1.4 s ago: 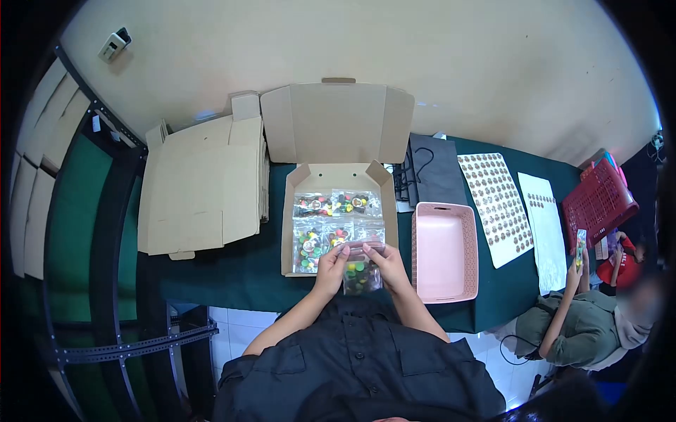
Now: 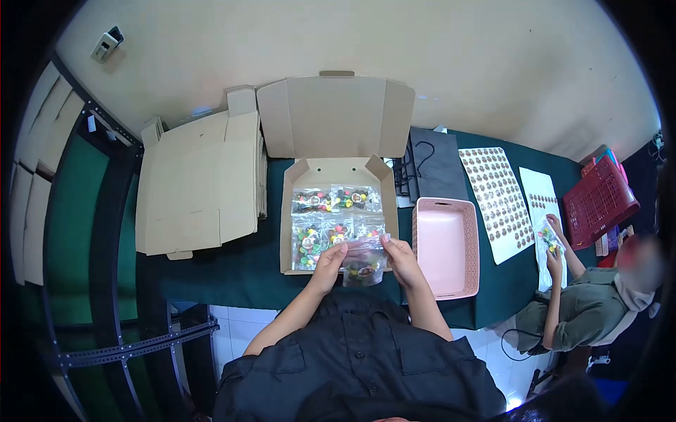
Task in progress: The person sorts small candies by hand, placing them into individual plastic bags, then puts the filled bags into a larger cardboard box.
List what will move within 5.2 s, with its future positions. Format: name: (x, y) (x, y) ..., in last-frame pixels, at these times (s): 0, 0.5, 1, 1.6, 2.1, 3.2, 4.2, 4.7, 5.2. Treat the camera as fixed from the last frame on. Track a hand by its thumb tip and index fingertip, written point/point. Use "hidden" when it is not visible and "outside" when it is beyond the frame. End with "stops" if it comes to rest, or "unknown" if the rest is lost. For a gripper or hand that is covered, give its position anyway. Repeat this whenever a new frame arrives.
clear plastic bag of colorful candies: (363, 263) (371, 251) (363, 250) (374, 249) (367, 243) stops
left hand: (347, 246)/(359, 242) (368, 267)/(364, 251) (353, 248)/(359, 245) (370, 270)/(362, 249) (341, 246)/(340, 236) (322, 254)/(313, 239) (323, 253)/(317, 239) stops
right hand: (385, 237)/(369, 243) (368, 257)/(366, 248) (368, 250)/(364, 240) (397, 234)/(388, 232) (395, 237)/(403, 226) (364, 246)/(364, 233) (353, 247)/(352, 232) (371, 247)/(372, 234) (370, 247)/(371, 238)

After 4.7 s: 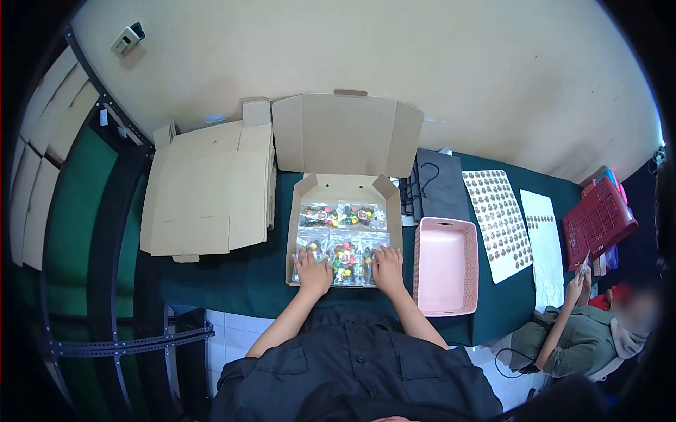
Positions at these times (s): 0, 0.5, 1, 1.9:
left hand: (329, 266)/(324, 259) (329, 268)/(326, 255) (318, 266)/(322, 247) (329, 230)/(325, 215)
right hand: (375, 262)/(376, 250) (374, 263)/(375, 253) (374, 263)/(374, 257) (359, 233)/(360, 222)

